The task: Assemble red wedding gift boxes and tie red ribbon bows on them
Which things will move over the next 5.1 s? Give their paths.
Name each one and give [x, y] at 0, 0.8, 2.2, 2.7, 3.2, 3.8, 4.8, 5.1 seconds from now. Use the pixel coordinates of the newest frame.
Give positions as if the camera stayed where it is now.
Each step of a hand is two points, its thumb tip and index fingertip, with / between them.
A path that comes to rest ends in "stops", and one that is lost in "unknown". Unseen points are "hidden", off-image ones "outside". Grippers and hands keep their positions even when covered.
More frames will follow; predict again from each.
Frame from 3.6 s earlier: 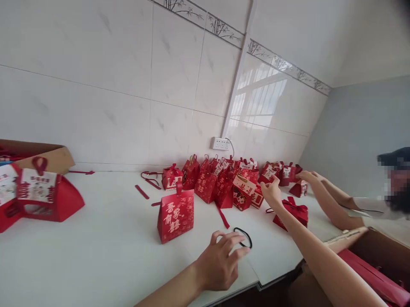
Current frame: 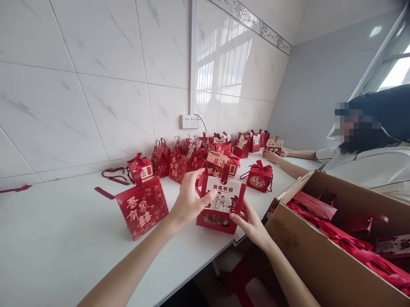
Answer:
red triangular gift box with white label and window: [220, 205] [214, 228] stops
left hand: [216, 191]/[208, 173] [221, 197]/[218, 201] [217, 192]/[213, 204] [218, 192]/[214, 203] [217, 192]/[213, 203] [216, 192]/[212, 203] [215, 203]/[213, 204] [214, 203]/[214, 204]
right hand: [231, 212]/[229, 195] [234, 208]/[232, 199] [221, 201]/[221, 203] [223, 202]/[221, 204] [222, 200]/[222, 200] [220, 201]/[222, 196] [219, 200]/[217, 199] [218, 200]/[218, 201]

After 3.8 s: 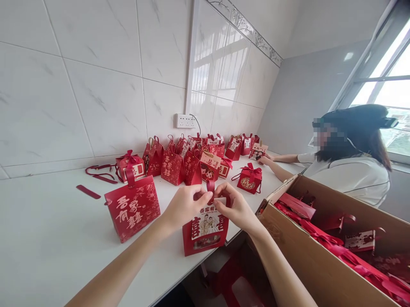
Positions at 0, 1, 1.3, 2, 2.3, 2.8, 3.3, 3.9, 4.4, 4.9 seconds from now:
left hand: [211, 193]/[206, 204] [210, 203]/[208, 205] stops

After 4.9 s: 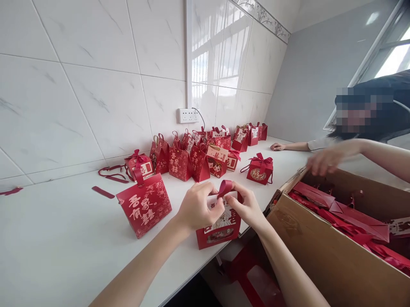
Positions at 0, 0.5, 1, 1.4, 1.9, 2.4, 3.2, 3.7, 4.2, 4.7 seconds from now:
right hand: [226, 197]/[220, 195] [223, 194]/[225, 198] [223, 193]/[226, 198] [222, 193]/[226, 198] [221, 194]/[228, 198] [223, 195]/[223, 196] stops

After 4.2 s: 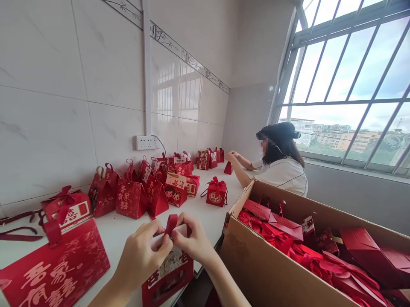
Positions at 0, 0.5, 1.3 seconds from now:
red triangular gift box with white label and window: [168, 276] [168, 278] [174, 261]

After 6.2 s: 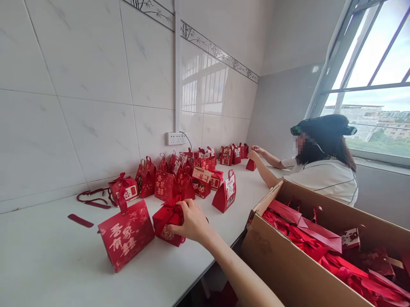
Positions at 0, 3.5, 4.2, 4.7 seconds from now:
red square gift box with gold emblem and ribbon bow: [170, 224] [166, 209] [210, 204] [210, 207]
right hand: [169, 229]/[175, 206] [167, 224]/[175, 194] [217, 211]/[224, 186] [221, 207]/[222, 208]

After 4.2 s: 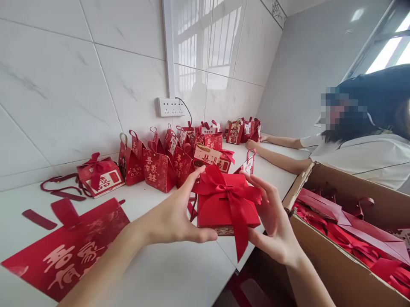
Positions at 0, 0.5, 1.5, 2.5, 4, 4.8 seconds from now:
red square gift box with gold emblem and ribbon bow: [227, 207] [223, 206] [215, 217] [219, 234] [205, 235] [207, 233]
left hand: [218, 233]/[205, 167] [223, 234]/[212, 180] [207, 197]/[203, 214] [188, 201]/[172, 215] [194, 214]/[181, 233] [188, 226]/[171, 240]
right hand: [241, 220]/[249, 175] [243, 208]/[242, 207] [226, 217]/[235, 240] [255, 188]/[266, 206] [211, 202]/[219, 211] [223, 211]/[233, 222]

